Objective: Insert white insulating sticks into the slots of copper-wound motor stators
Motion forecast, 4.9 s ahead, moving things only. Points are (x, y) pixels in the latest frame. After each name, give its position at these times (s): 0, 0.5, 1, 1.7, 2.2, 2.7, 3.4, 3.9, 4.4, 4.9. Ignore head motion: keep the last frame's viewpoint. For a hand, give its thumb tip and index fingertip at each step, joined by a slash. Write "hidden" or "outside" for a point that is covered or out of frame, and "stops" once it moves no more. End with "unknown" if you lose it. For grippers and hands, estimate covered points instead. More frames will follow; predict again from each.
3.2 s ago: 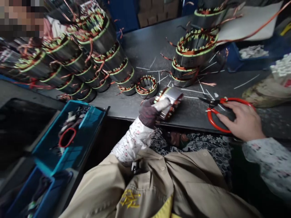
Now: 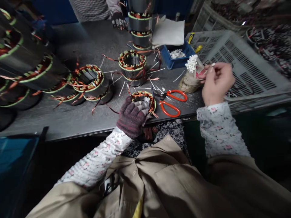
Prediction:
white insulating stick: (207, 65) (155, 120) (151, 115) (148, 115) (146, 117) (146, 117) (145, 116) (155, 113) (156, 104) (156, 93)
left hand: (148, 113)/(147, 111) (152, 114)/(150, 109) (149, 114)/(145, 96) (148, 113)/(150, 110) (148, 113)/(151, 109) (148, 114)/(152, 109) (149, 115)/(152, 109) (150, 112)/(152, 110) (150, 113)/(150, 105) (158, 117)/(150, 100)
right hand: (206, 67)/(206, 68) (171, 135)/(170, 138) (165, 122)/(163, 127) (153, 115)/(151, 118) (153, 116)/(153, 121) (152, 117)/(153, 122) (151, 115)/(152, 121) (160, 89)/(160, 87) unknown

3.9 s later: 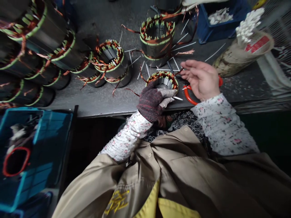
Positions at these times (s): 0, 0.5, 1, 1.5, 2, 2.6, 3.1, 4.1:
copper-wound stator: (162, 87) (164, 86) (169, 89) (169, 88) (171, 90) (166, 90) stops
white insulating stick: (178, 98) (182, 87) (187, 71) (199, 67) (197, 58) stops
white insulating stick: hidden hidden hidden hidden (204, 77) (203, 78) (177, 97) (190, 100)
left hand: (174, 97)/(176, 94) (174, 98)/(174, 88) (183, 103)/(177, 81) (165, 102)/(165, 97) (168, 106)/(164, 103) (176, 103)/(172, 101) (176, 100)/(177, 80) (177, 98)/(175, 94)

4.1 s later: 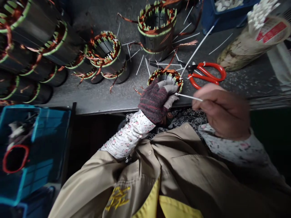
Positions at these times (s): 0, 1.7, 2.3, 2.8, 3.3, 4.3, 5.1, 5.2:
white insulating stick: (189, 97) (201, 52) stops
white insulating stick: hidden hidden (257, 31) (258, 29) (190, 99) (185, 111) (191, 123) (189, 119)
left hand: (175, 95)/(174, 91) (175, 105)/(170, 102) (176, 102)/(170, 101) (176, 101)/(171, 100) (174, 104)/(179, 85) (174, 103)/(179, 84) stops

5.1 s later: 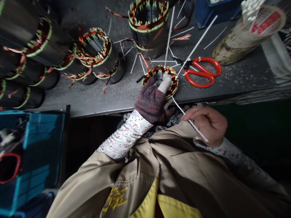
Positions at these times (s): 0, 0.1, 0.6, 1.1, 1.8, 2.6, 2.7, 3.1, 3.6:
copper-wound stator: (161, 83) (160, 82) (161, 83) (159, 83) (159, 82) (159, 82) (160, 82) (162, 87) (159, 89)
white insulating stick: (189, 120) (187, 116) (191, 122) (173, 97) (176, 97) (183, 101) (177, 102) (194, 80) (167, 89)
left hand: (172, 99)/(174, 78) (172, 99)/(174, 79) (170, 98)/(173, 77) (170, 100)/(173, 78) (170, 94)/(173, 90) (172, 98)/(166, 94) (171, 98)/(165, 96) (172, 104)/(167, 99) (168, 105)/(158, 100)
right hand: (189, 114)/(186, 120) (182, 113)/(186, 112) (170, 96)/(176, 105) (168, 97)/(174, 105) (180, 98)/(177, 105) (200, 104)/(191, 116) (199, 101)/(196, 115) (175, 88)/(177, 95) (201, 78)/(195, 63)

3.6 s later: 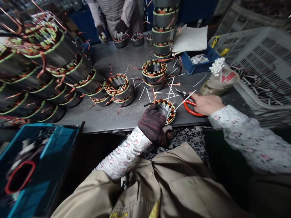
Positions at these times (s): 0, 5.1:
copper-wound stator: (162, 113) (113, 76)
copper-wound stator: (155, 72) (159, 108)
left hand: (170, 127)/(161, 122) (159, 128)/(159, 127)

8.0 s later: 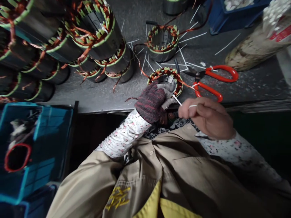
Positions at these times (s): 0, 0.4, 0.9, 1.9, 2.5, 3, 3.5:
copper-wound stator: (165, 85) (170, 88) (173, 86) (165, 87) stops
white insulating stick: (179, 102) (182, 90) (183, 71) (190, 58) stops
left hand: (174, 101)/(170, 99) (181, 106)/(181, 100) (164, 100)/(171, 95) (177, 102)/(175, 96) (181, 100)/(179, 72) (181, 97)/(181, 93) (178, 96)/(181, 92)
right hand: (207, 107)/(199, 120) (196, 69)/(190, 86) (171, 101)/(173, 100) unknown

